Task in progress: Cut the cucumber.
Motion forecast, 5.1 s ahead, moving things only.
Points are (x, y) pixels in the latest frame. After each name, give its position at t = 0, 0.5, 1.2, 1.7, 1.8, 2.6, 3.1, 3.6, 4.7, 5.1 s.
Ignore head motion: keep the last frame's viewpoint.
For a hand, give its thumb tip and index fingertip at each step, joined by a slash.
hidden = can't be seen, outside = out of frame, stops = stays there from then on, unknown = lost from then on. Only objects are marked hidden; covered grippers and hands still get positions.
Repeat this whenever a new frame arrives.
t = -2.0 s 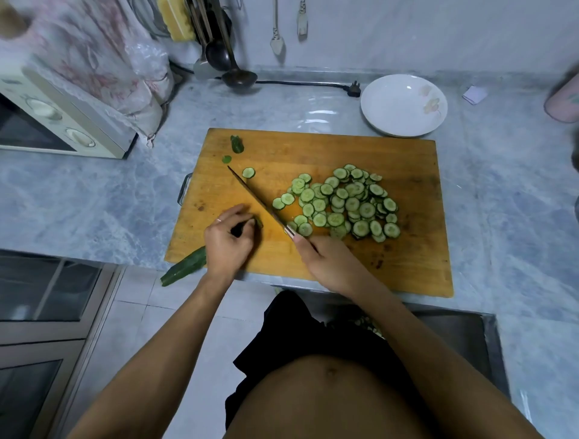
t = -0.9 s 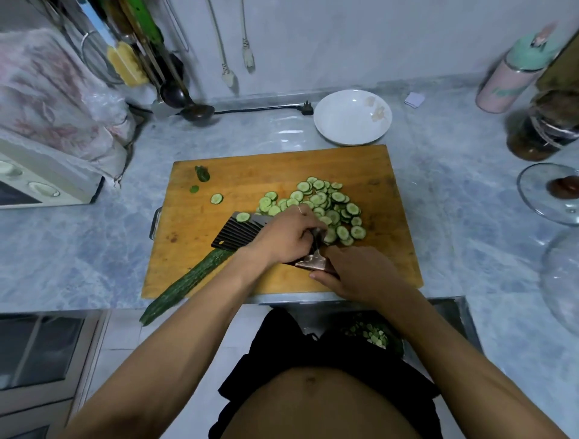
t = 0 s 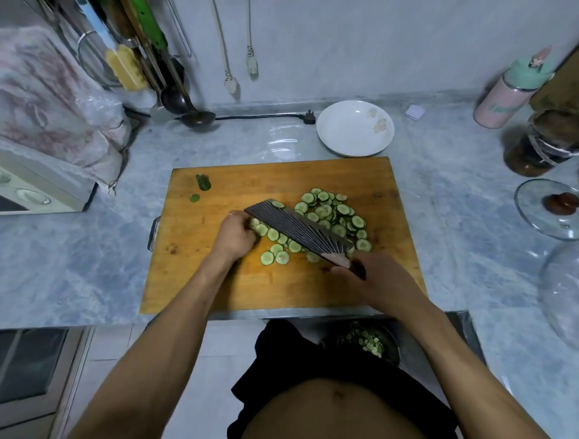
kitchen knife: (306, 234) (310, 227) (317, 238) (318, 242) (319, 238) (230, 258) (213, 259) (210, 267) (214, 254) (219, 252)
long green cucumber: (195, 299) (195, 299) (195, 299) (195, 299) (195, 299) (162, 293) (159, 294) (161, 305) (170, 300) (167, 301)
left hand: (246, 236)/(254, 229) (267, 254)/(256, 225) (249, 210)/(263, 200) (252, 222)/(269, 202) (232, 240)/(246, 227) (216, 269)/(221, 253) (220, 266)/(223, 255) stops
right hand: (331, 266)/(359, 277) (334, 259)/(353, 284) (345, 272)/(369, 280) (349, 277)/(376, 291) (348, 273)/(374, 294) (253, 275)/(264, 306) (239, 284)/(254, 324) (234, 292)/(249, 330) (237, 272)/(247, 315) (240, 274)/(249, 316)

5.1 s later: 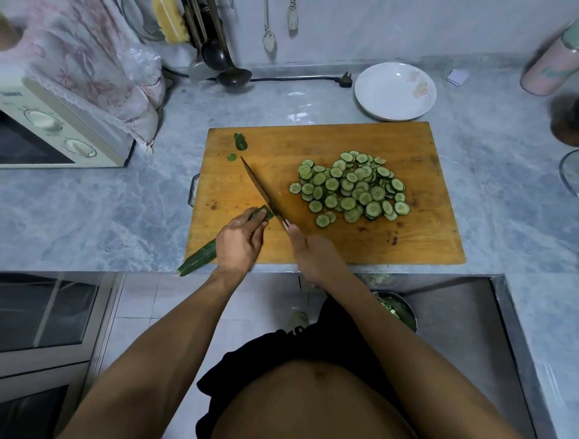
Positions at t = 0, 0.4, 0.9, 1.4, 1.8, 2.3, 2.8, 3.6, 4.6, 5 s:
right hand: (289, 223)/(297, 263) (293, 229)/(305, 272) (291, 235)/(303, 275) (281, 222)/(288, 260) (294, 220)/(303, 261) (288, 231)/(302, 269) (282, 223)/(294, 261) (297, 217)/(312, 258) (279, 223)/(288, 263) (297, 216)/(306, 257)

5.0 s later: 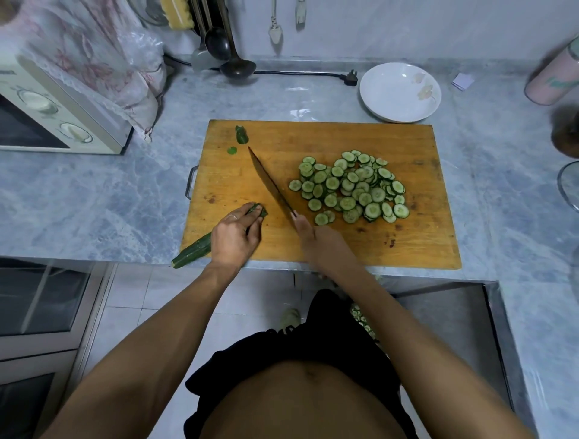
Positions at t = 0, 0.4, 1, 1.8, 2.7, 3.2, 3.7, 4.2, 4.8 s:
kitchen knife: (279, 194) (273, 199) (260, 204) (269, 198) (260, 207) (256, 201) (262, 209) (260, 211) (255, 203)
right hand: (297, 214)/(304, 256) (295, 219)/(308, 260) (285, 226)/(297, 269) (289, 214)/(299, 257) (283, 226)/(299, 270) (277, 223)/(285, 263) (287, 230)/(302, 270) (287, 233)/(300, 276) (277, 225)/(292, 266)

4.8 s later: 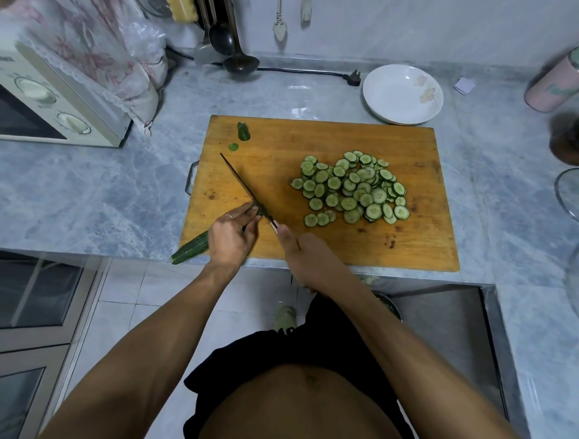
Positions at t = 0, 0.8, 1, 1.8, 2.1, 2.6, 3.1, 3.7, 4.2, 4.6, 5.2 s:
kitchen knife: (257, 201) (264, 199) (258, 204) (252, 201) (258, 200) (282, 187) (297, 193) (314, 196) (315, 177) (288, 185) (275, 201)
long green cucumber: (210, 239) (208, 239) (208, 238) (207, 239) (208, 239) (208, 238) (211, 238) (211, 238) (211, 238) (219, 237) (222, 236)
left hand: (255, 219)/(256, 213) (254, 221)/(254, 213) (253, 221)/(253, 213) (252, 218)/(254, 213) (253, 221)/(254, 214) (254, 220)/(255, 212) (303, 203)/(303, 201) (323, 187)/(339, 189) (258, 190)/(272, 180) (259, 218)/(260, 198) (267, 210)/(263, 209)
right hand: (279, 224)/(292, 266) (288, 218)/(299, 258) (281, 228)/(294, 268) (272, 223)/(282, 262) (280, 216)/(290, 257) (300, 207)/(314, 243) (323, 225)/(346, 228) (342, 221)/(357, 217) (338, 209)/(363, 227) (312, 202)/(328, 233) (302, 221)/(325, 249)

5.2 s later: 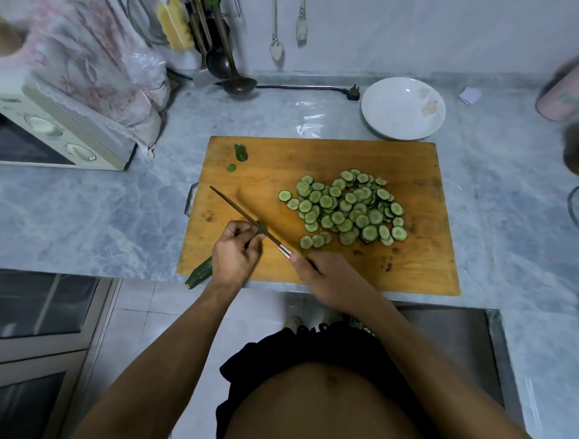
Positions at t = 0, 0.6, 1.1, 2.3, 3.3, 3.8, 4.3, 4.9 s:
kitchen knife: (264, 231) (259, 225) (255, 221) (249, 225) (253, 227) (250, 228) (245, 221) (260, 222)
right hand: (290, 252)/(314, 278) (283, 245)/(294, 281) (277, 241)/(290, 273) (272, 246)/(292, 280) (280, 248)/(293, 283) (275, 250)/(287, 284) (265, 244)/(276, 276) (284, 244)/(297, 274)

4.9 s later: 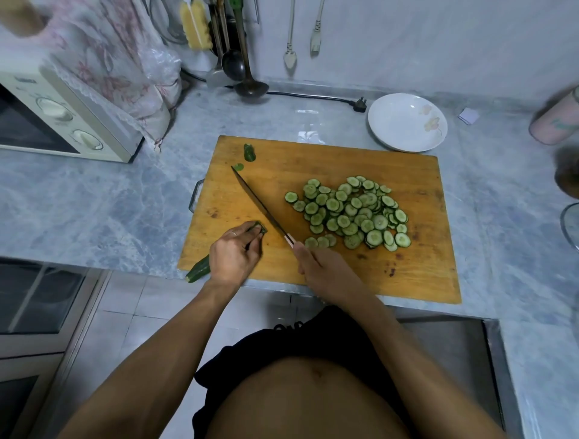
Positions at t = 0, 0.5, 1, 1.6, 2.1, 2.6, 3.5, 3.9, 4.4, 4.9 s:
kitchen knife: (271, 217) (260, 225) (257, 219) (267, 220) (256, 223) (252, 221) (292, 228) (296, 228) (306, 236) (298, 233)
long green cucumber: (217, 258) (218, 259) (218, 260) (217, 259) (216, 258) (215, 260) hidden hidden hidden (251, 240)
left hand: (259, 239)/(260, 230) (258, 239)/(260, 233) (257, 240)/(259, 234) (257, 238)/(258, 234) (254, 239)/(258, 236) (254, 242)/(257, 234) (314, 221)/(317, 211) (317, 212)/(336, 215) (281, 213)/(298, 210) (230, 228)/(245, 217)
right hand: (295, 240)/(305, 272) (286, 243)/(296, 279) (279, 240)/(293, 275) (289, 242)/(298, 278) (278, 245)/(294, 281) (274, 243)/(289, 277) (319, 260)/(340, 255) (324, 257)/(343, 249) (330, 265)/(352, 260) (321, 265)/(345, 286)

